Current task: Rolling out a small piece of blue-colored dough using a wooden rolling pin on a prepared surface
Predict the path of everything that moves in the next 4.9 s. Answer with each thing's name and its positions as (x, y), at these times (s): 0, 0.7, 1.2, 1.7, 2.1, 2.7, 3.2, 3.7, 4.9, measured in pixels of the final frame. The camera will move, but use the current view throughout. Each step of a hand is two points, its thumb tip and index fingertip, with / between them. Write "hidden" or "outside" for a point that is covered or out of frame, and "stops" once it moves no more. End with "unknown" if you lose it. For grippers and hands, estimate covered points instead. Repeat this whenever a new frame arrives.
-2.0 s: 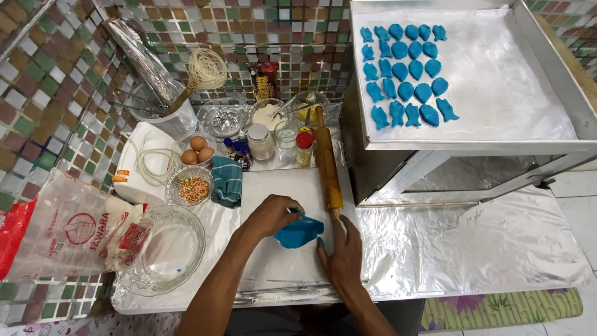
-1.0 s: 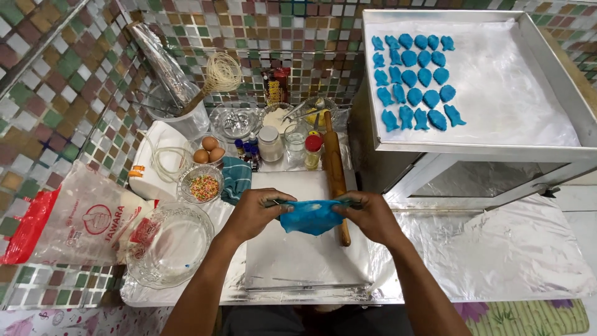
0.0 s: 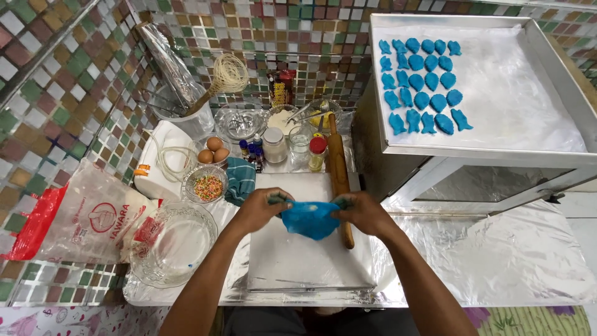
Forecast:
wooden rolling pin: (340, 175) (340, 175) (340, 175) (340, 175) (340, 175) (340, 175) (340, 175) (339, 172) (307, 214)
left hand: (289, 204)/(294, 198) (283, 239)/(293, 234) (285, 255)/(293, 250) (300, 266)/(301, 236) (302, 279)/(306, 247) (302, 278)/(303, 243) (300, 275)/(304, 251) (297, 272)/(299, 247) (287, 259)/(288, 254)
right hand: (334, 215)/(329, 208) (328, 241)/(320, 236) (328, 251)/(320, 248) (314, 264)/(311, 243) (313, 276)/(309, 246) (315, 276)/(311, 250) (321, 268)/(320, 253) (345, 228)/(355, 196) (333, 252)/(340, 223)

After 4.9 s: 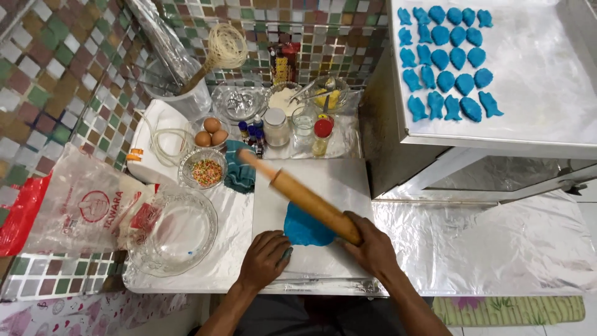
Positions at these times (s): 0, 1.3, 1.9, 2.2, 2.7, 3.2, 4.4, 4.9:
wooden rolling pin: (312, 204) (310, 212) (311, 201) (312, 196) (313, 197) (312, 208) (314, 240) (314, 231)
left hand: (291, 250)/(291, 244) (299, 185)/(292, 167) (301, 164)/(295, 159) (297, 153)/(292, 163) (299, 160)/(295, 163) (294, 188)/(291, 172) (296, 267)/(299, 236) (301, 239)/(300, 217)
right hand: (339, 242)/(346, 213) (327, 212)/(323, 192) (337, 190)/(334, 172) (344, 184)/(340, 169) (343, 183)/(337, 171) (336, 202)/(336, 184) (344, 260)/(347, 242) (337, 236)/(341, 216)

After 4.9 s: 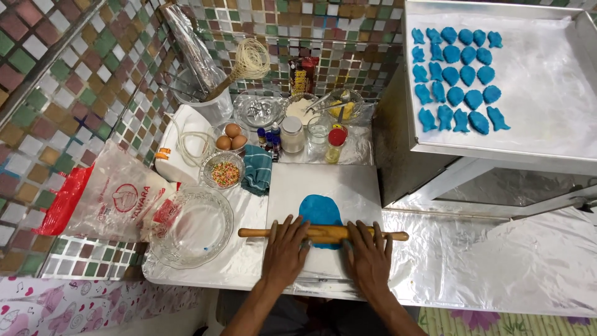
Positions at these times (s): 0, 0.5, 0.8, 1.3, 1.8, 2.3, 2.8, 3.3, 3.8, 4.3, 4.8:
wooden rolling pin: (323, 234) (322, 217) (323, 209) (322, 202) (322, 200) (321, 204) (321, 215) (322, 228) (322, 239) (323, 249) (323, 242)
left hand: (310, 242)/(310, 221) (310, 199)/(306, 180) (309, 183)/(303, 167) (304, 161)/(299, 171) (304, 158)/(299, 166) (301, 173)/(302, 163) (299, 196)/(300, 180) (301, 231)/(299, 202) (297, 254)/(300, 229) (300, 273)/(301, 252) (303, 260)/(301, 234)
right hand: (345, 242)/(350, 222) (345, 205)/(349, 186) (345, 188)/(356, 169) (351, 171)/(359, 157) (349, 173)/(353, 156) (347, 177)/(353, 166) (345, 202)/(350, 184) (342, 228)/(345, 208) (348, 254)/(349, 230) (345, 279)/(352, 252) (345, 264)/(353, 238)

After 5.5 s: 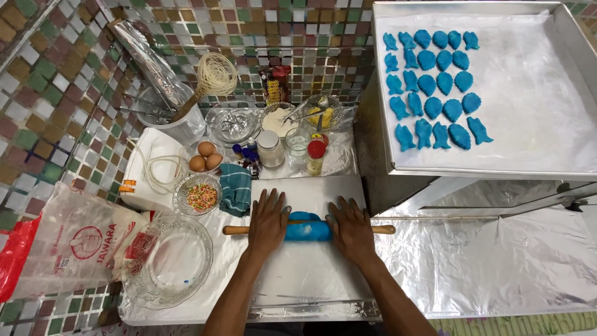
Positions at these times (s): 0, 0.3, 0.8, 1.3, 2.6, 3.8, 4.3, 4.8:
wooden rolling pin: (309, 230) (308, 223) (308, 219) (308, 227) (313, 268) (312, 222) (312, 221) (311, 236)
left hand: (290, 207)/(284, 194) (281, 195)/(282, 187) (272, 188)/(274, 180) (274, 204)/(277, 193) (280, 289)/(283, 260) (273, 193)/(276, 182) (272, 188)/(276, 179) (275, 219)/(274, 200)
right hand: (330, 219)/(329, 204) (331, 207)/(329, 194) (336, 193)/(333, 190) (338, 208)/(336, 194) (351, 289)/(347, 264) (352, 203)/(352, 193) (351, 206)/(351, 202) (347, 227)/(348, 213)

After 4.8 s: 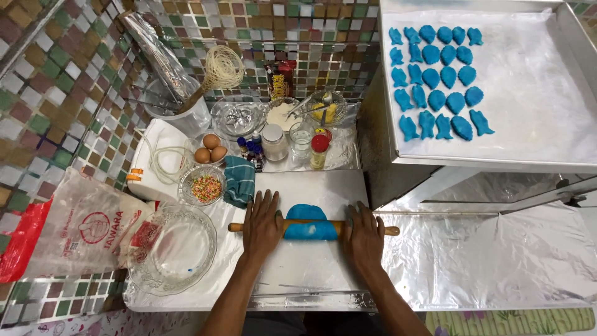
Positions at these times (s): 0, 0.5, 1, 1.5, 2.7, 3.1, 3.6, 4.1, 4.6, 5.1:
wooden rolling pin: (313, 229) (315, 255) (317, 273) (315, 253) (315, 212) (315, 208) (314, 212) (312, 228) (311, 249) (311, 236)
left hand: (278, 212)/(278, 193) (278, 264)/(283, 240) (281, 297)/(282, 277) (283, 258)/(281, 232) (281, 178)/(281, 168) (284, 169)/(284, 166) (288, 182)/(291, 173) (289, 220)/(292, 198) (285, 267)/(290, 239) (293, 234)/(293, 213)
right hand: (350, 220)/(350, 207) (353, 265)/(356, 244) (361, 291)/(365, 275) (356, 257)/(357, 237) (352, 188)/(350, 174) (344, 179)/(348, 178) (340, 190)/(345, 185) (338, 217)/(341, 201) (339, 262)/(338, 238) (334, 233)/(337, 212)

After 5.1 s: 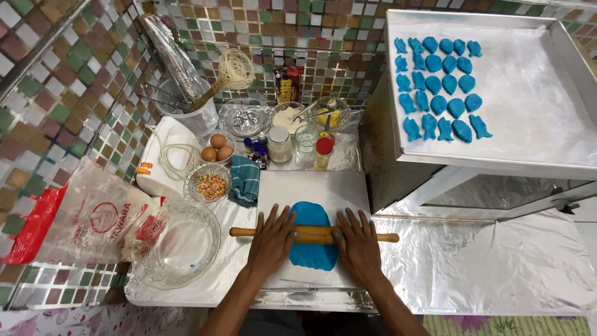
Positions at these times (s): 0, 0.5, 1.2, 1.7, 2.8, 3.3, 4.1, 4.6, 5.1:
wooden rolling pin: (313, 235) (316, 214) (317, 205) (317, 203) (313, 217) (315, 206) (314, 204) (312, 216) (311, 218)
left hand: (295, 233)/(296, 212) (303, 189)/(295, 175) (294, 169)/(292, 166) (301, 171)/(299, 168) (293, 202)/(290, 180) (295, 177)/(291, 168) (297, 173)/(295, 170) (292, 206)/(290, 186) (292, 209)/(288, 187)
right hand: (336, 234)/(339, 213) (338, 192)/(341, 181) (343, 183)/(348, 183) (342, 181)/(346, 180) (333, 204)/(337, 188) (330, 195)/(329, 182) (331, 190)/(334, 185) (327, 212)/(329, 196) (326, 215)/(327, 197)

